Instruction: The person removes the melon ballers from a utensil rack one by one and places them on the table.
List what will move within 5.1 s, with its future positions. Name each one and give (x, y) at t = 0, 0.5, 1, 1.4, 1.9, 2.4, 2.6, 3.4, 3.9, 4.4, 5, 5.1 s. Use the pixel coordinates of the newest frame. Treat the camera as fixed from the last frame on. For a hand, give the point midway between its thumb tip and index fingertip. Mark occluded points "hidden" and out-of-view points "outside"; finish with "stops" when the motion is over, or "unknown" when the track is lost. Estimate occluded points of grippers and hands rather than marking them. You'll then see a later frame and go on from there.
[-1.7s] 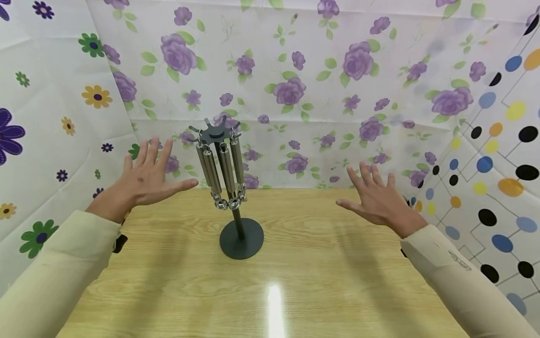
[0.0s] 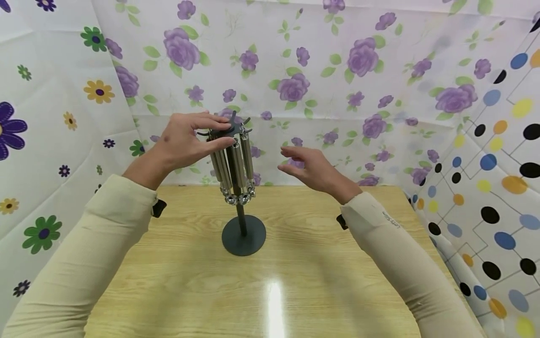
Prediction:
large steel scoop: hidden hidden hidden hidden (252, 162) (262, 164) (268, 169) (277, 195) (278, 212) (280, 219) (281, 227) (282, 230)
right hand: (277, 158) (262, 149) (253, 144) (243, 147) (248, 147) (260, 149) (266, 155) (276, 180) (277, 195) (278, 201) (279, 206) (280, 208)

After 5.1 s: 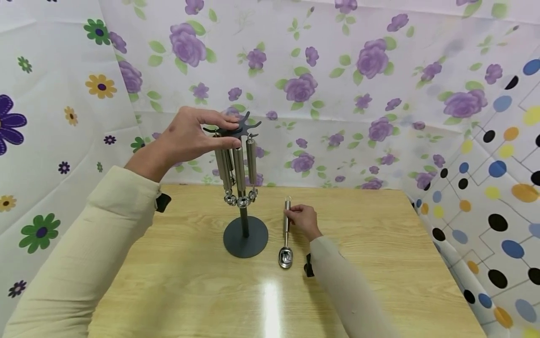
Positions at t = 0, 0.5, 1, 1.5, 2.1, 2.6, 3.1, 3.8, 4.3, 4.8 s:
steel melon baller: (252, 168) (252, 168) (252, 168) (252, 168) (252, 168) (253, 165) (259, 162) (280, 164) (296, 172) (309, 182)
right hand: (284, 210) (281, 219) (282, 221) (288, 208) (270, 169) (249, 164) (254, 161) (274, 164) (291, 171) (304, 181)

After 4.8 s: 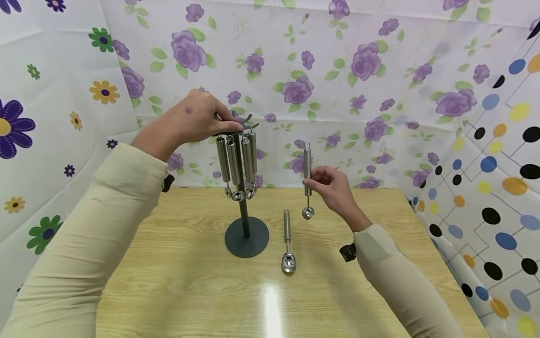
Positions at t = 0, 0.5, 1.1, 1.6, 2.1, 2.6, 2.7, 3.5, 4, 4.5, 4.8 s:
steel melon baller: (307, 180) (312, 191) (314, 198) (316, 206) (317, 216) (317, 222) (317, 222) (314, 232) (311, 234) stops
right hand: (302, 179) (306, 185) (307, 192) (309, 200) (310, 209) (311, 215) (310, 216) (308, 224) (306, 226) stops

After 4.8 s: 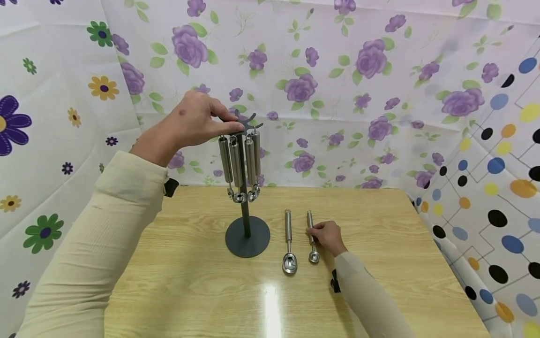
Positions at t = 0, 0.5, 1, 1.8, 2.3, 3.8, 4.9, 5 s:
steel melon baller: (257, 164) (257, 164) (257, 164) (257, 164) (257, 164) (258, 167) (288, 172) (291, 173)
right hand: (305, 229) (304, 229) (316, 218) (300, 185) (290, 173) (253, 162) (283, 171) (286, 174)

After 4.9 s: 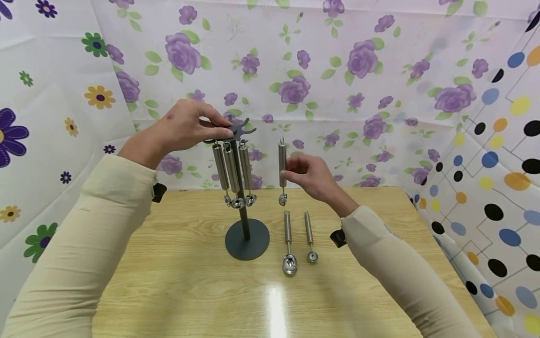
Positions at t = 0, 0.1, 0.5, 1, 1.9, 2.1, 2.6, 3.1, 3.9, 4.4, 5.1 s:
steel melon baller: (283, 173) (286, 174) (295, 183) (306, 195) (321, 210) (324, 212) (327, 220) (330, 226) (331, 231) (330, 234) (327, 235)
right hand: (278, 172) (281, 175) (290, 183) (301, 193) (316, 206) (319, 208) (322, 215) (325, 220) (325, 223) (324, 224) (320, 228)

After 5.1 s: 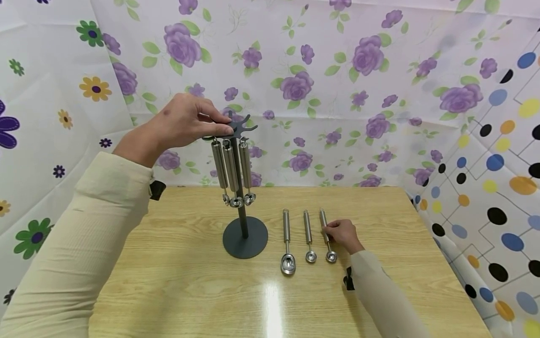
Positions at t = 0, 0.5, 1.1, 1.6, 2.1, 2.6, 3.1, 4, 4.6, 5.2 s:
steel melon baller: (246, 172) (246, 172) (246, 172) (246, 172) (246, 172) (246, 172) (246, 172) (259, 166) (265, 165) (290, 176)
right hand: (320, 228) (319, 228) (319, 229) (328, 214) (317, 193) (299, 179) (281, 165) (253, 163) (258, 163) (282, 174)

